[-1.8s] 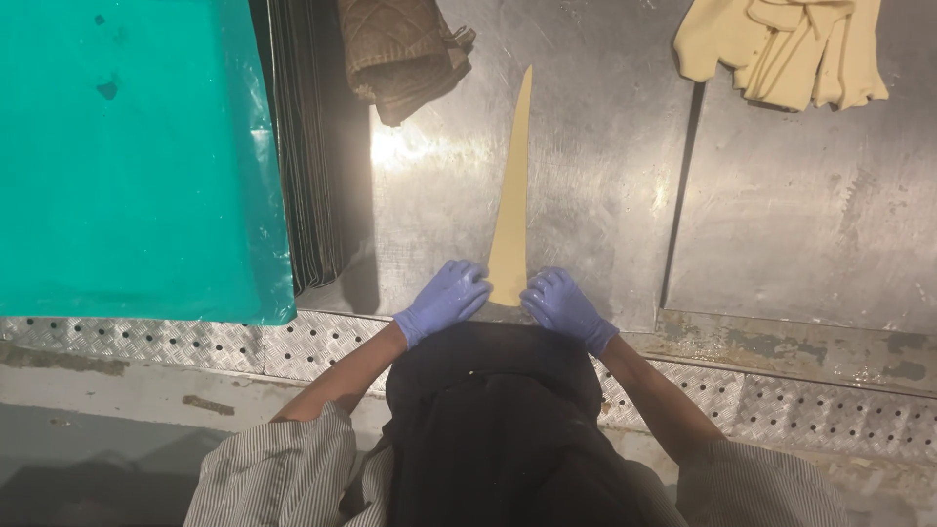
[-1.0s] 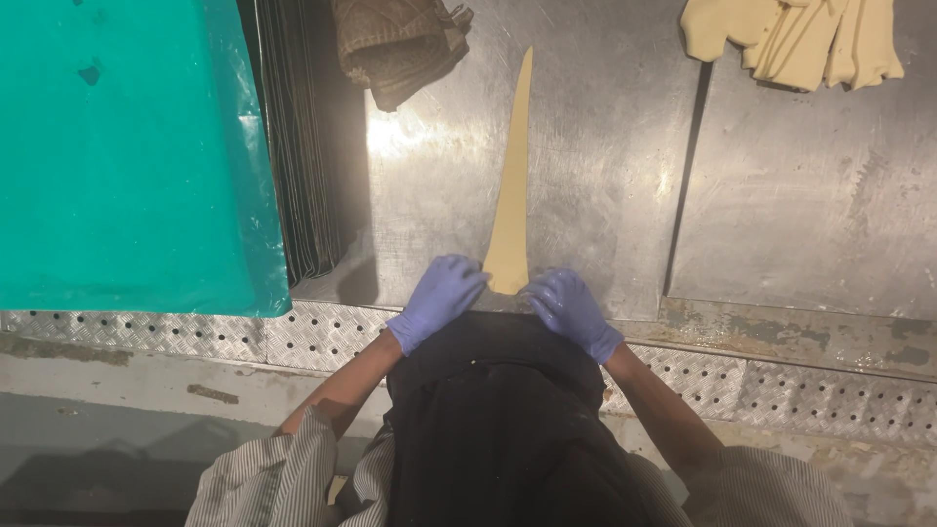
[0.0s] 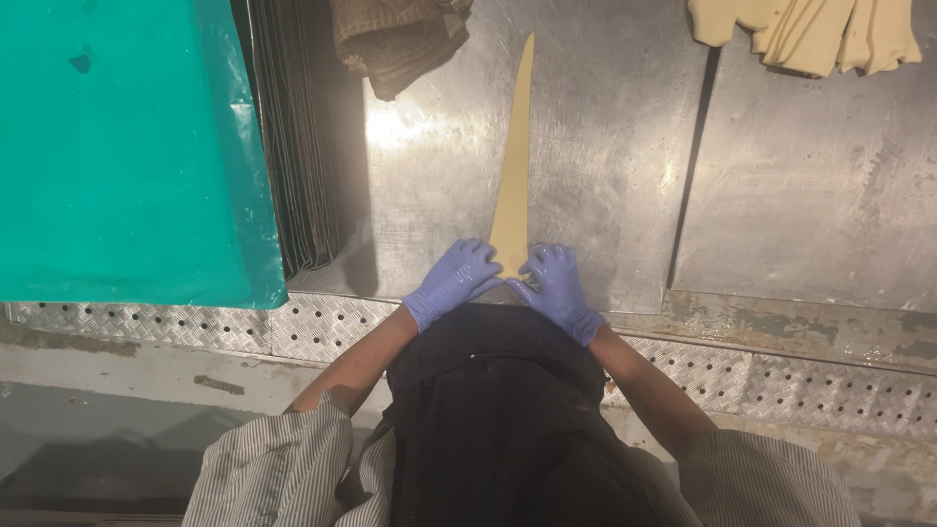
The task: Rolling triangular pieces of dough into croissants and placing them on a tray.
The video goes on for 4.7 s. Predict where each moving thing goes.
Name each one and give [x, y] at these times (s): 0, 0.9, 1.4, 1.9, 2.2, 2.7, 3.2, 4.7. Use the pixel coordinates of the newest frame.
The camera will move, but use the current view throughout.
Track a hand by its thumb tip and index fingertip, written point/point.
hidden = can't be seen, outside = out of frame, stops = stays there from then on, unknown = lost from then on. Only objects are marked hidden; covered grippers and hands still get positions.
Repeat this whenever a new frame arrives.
left hand: [500, 284]/[494, 273] [495, 288]/[489, 277] [495, 280]/[489, 271] [495, 281]/[493, 270] [496, 280]/[495, 264] [498, 275]/[495, 260] [498, 269]/[496, 253] [499, 254]/[500, 235]
right hand: [509, 285]/[524, 269] [523, 285]/[516, 274] [522, 284]/[518, 272] [519, 283]/[519, 268] [522, 283]/[517, 266] [519, 276]/[515, 259] [513, 271]/[511, 251] [512, 255]/[510, 233]

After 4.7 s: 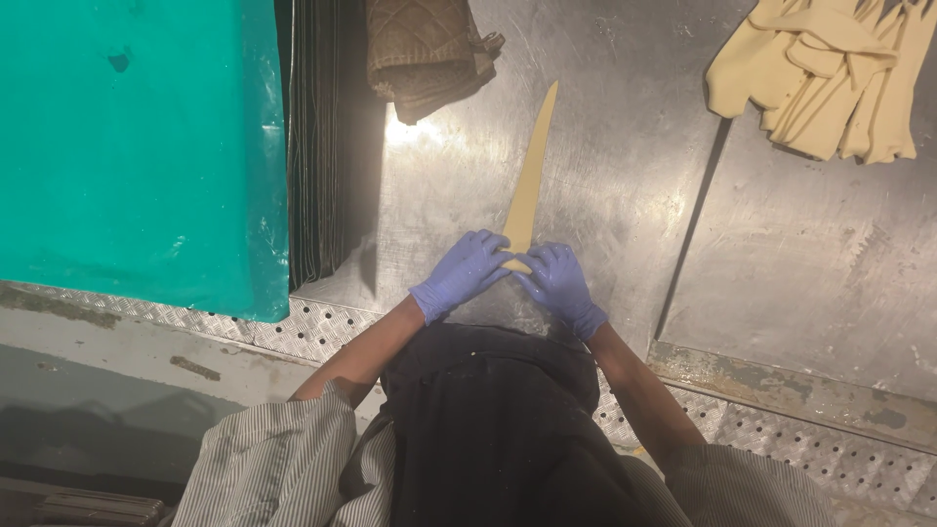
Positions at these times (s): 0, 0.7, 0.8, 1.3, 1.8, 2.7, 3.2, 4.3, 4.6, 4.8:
triangular piece of croissant dough: [521, 220] [522, 216] [521, 212] [547, 222] [580, 262] [596, 278] [601, 284] [605, 276] stops
left hand: [507, 275]/[510, 257] [513, 263]/[521, 235] [515, 263]/[531, 230] [542, 233]/[549, 208] [565, 262]/[580, 244] [576, 284]/[589, 260] [584, 288]/[599, 263] [589, 287]/[600, 254] [595, 289]/[607, 252] [595, 288]/[609, 251]
right hand: [519, 277]/[519, 256] [521, 263]/[526, 241] [521, 262]/[526, 240] [545, 246]/[581, 175] [583, 272]/[582, 204] [602, 298]/[603, 217] [605, 300]/[607, 218] [616, 298]/[625, 211] stops

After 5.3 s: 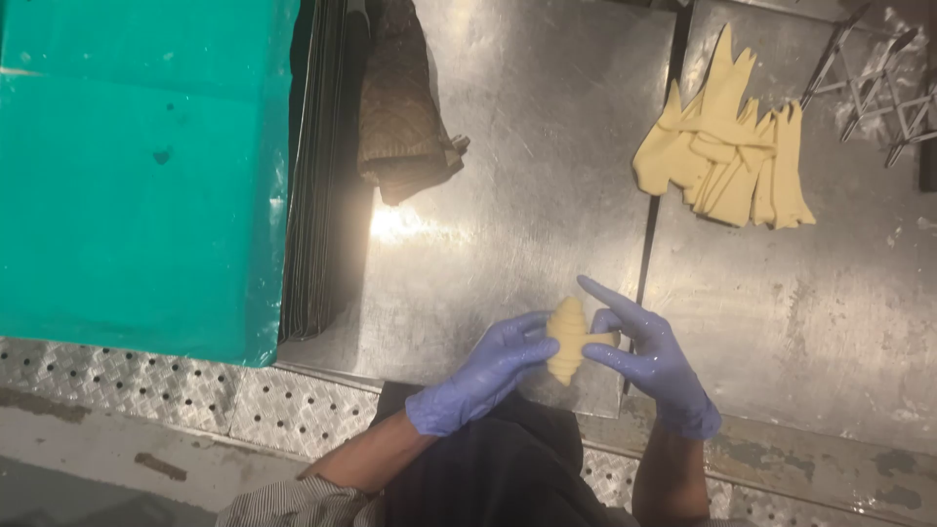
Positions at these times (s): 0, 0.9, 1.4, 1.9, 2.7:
triangular piece of croissant dough: [568, 338] [561, 326] [561, 326] [554, 313] [520, 314]
left hand: [557, 347]/[568, 317] [555, 341]/[565, 304] [557, 345]/[571, 308] [555, 332]/[562, 295] [506, 327]/[530, 302]
right hand: [581, 353]/[581, 280] [580, 345]/[579, 274] [581, 341]/[578, 276] [574, 334]/[574, 270] [530, 313]/[525, 271]

